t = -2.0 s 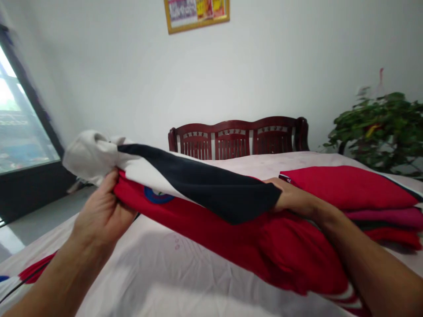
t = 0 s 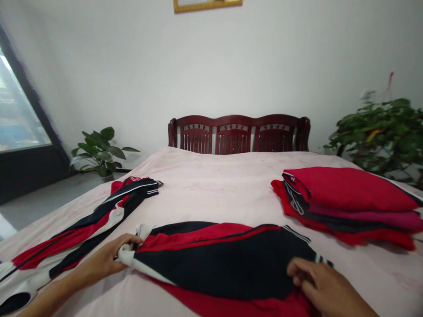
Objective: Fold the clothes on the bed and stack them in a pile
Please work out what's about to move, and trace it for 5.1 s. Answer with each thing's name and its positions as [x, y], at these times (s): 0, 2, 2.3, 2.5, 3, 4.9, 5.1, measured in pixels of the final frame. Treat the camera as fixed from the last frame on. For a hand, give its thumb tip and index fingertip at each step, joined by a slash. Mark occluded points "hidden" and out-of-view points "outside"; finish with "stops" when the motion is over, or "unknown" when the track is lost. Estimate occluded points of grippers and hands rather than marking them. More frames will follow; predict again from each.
red, navy and white track jacket: [221, 262] [218, 218] [212, 220] [210, 220] [207, 235] [218, 232] [220, 234]
left hand: [131, 260]/[141, 245] [156, 210]/[151, 205] [153, 214]/[145, 212] [154, 217]/[147, 209] [142, 222]/[139, 215] [153, 244]/[166, 235] [154, 241]/[166, 232]

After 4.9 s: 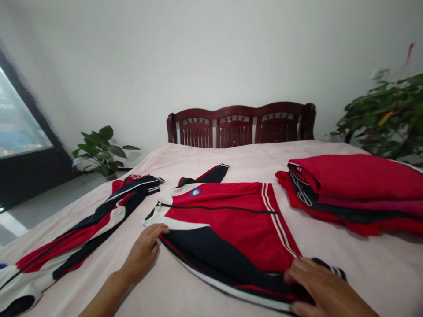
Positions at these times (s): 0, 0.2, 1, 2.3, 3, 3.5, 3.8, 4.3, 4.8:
red, navy and white track jacket: [221, 229] [223, 230] [222, 219] [216, 235] stops
left hand: [155, 243]/[168, 233] [156, 239]/[168, 230] [163, 223]/[168, 222] [191, 233]/[193, 220] [190, 232]/[193, 220] [191, 232]/[193, 220] [191, 231]/[193, 219] [184, 227]/[184, 227] [185, 231]/[185, 230]
right hand: [301, 295]/[287, 281] [311, 300]/[280, 270] [267, 219]/[262, 214] [276, 243]/[268, 231] [277, 242]/[268, 231] [277, 242]/[268, 231] [278, 241]/[268, 231] [279, 248]/[278, 251] [273, 258]/[287, 273]

